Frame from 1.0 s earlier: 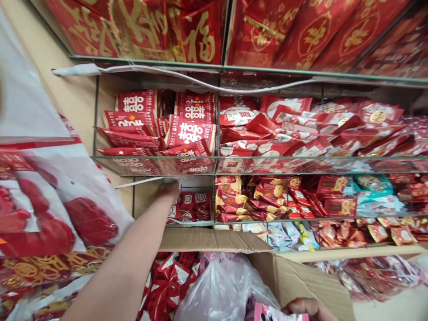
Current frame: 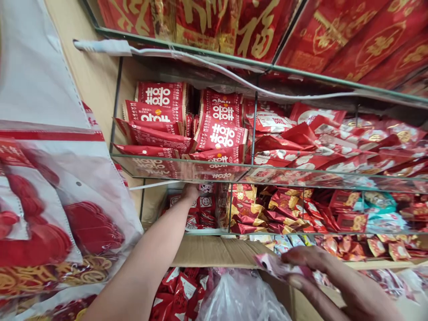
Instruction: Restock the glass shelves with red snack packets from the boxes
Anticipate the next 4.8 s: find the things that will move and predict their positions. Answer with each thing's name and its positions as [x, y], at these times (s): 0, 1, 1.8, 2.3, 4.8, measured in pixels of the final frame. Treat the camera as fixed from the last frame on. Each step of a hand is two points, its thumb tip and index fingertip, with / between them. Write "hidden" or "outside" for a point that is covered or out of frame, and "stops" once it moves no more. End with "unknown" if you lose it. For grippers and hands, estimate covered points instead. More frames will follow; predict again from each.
pink cartoon candy packet: hidden [259, 262] [271, 300] [268, 298] hidden
left hand: [202, 189]/[200, 186] [241, 244]/[240, 226] [260, 287]/[265, 273] [255, 290]/[258, 273] [182, 292]/[185, 266]

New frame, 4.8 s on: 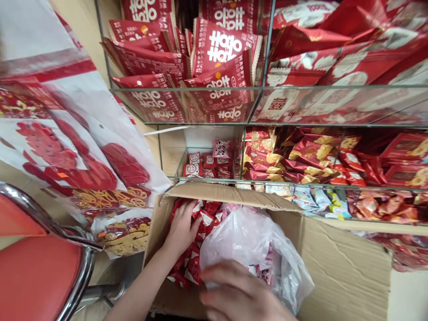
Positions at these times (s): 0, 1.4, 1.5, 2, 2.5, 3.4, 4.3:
red and white snack packet: hidden [190, 238] [191, 236] [202, 235] [199, 241] hidden [184, 146]
red and white snack packet: hidden [217, 242] [221, 239] [237, 216] [233, 226] [195, 150] hidden
left hand: [197, 218]/[199, 203] [200, 246]/[200, 225] [199, 241]/[199, 220] [196, 234]/[197, 222] [196, 228]/[197, 223] [194, 177]/[197, 171] [195, 184]/[198, 181]

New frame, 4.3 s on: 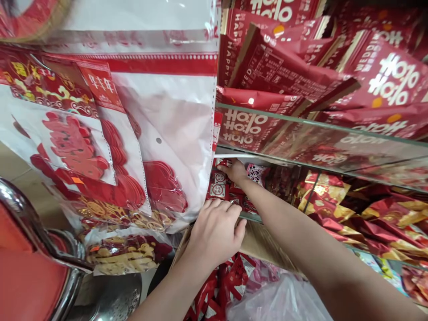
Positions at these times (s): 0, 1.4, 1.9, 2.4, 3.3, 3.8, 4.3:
right hand: [218, 166]/[224, 158] [224, 166]/[225, 165] [231, 153]/[230, 151] unknown

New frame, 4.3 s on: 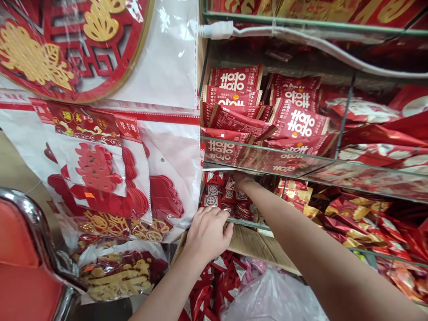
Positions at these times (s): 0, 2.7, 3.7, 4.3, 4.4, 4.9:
red and white snack packet: hidden hidden hidden [262, 306] [264, 317] outside
left hand: [231, 223]/[231, 220] [232, 224]/[230, 221] [249, 288]/[244, 258] outside/[245, 282] outside/[254, 295] [241, 247]/[238, 247]

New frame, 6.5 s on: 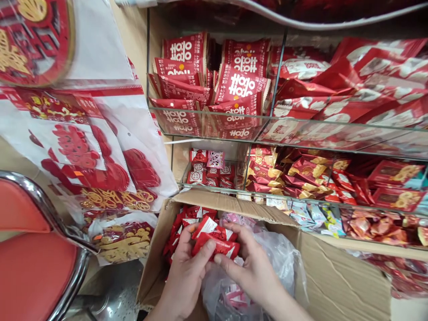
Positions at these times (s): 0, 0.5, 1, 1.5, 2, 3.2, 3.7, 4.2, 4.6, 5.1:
red and white snack packet: [217, 247] [217, 246] [204, 230] [241, 215] [261, 224] [214, 233] [192, 158] [195, 157] stops
red and white snack packet: [209, 230] [208, 234] [206, 216] [195, 224] [184, 223] [197, 243] [193, 230] [190, 218] [187, 209] [209, 177]
left hand: [209, 243]/[202, 226] [209, 246]/[205, 230] [195, 227]/[193, 217] [185, 224]/[184, 220] [176, 224]/[174, 220] [202, 236]/[202, 226] unknown
right hand: [220, 259]/[225, 227] [222, 258]/[223, 234] [213, 236]/[223, 212] [253, 211]/[252, 210] [272, 214]/[271, 215] [223, 240]/[223, 218] [192, 158]/[194, 155] [195, 156]/[193, 150] [195, 195]/[193, 194] [213, 171]/[211, 175]

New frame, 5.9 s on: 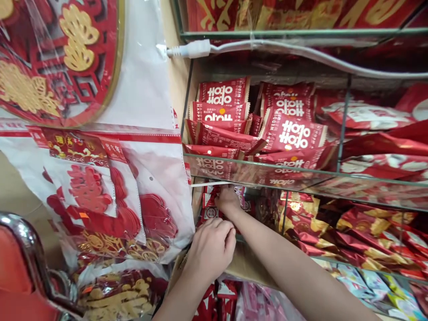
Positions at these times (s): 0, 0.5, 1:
red and white snack packet: [226, 208] [220, 200] [220, 200]
left hand: [230, 230]/[234, 234] [234, 263]/[242, 258] [228, 308]/[246, 300]
right hand: [220, 197]/[222, 189] outside outside

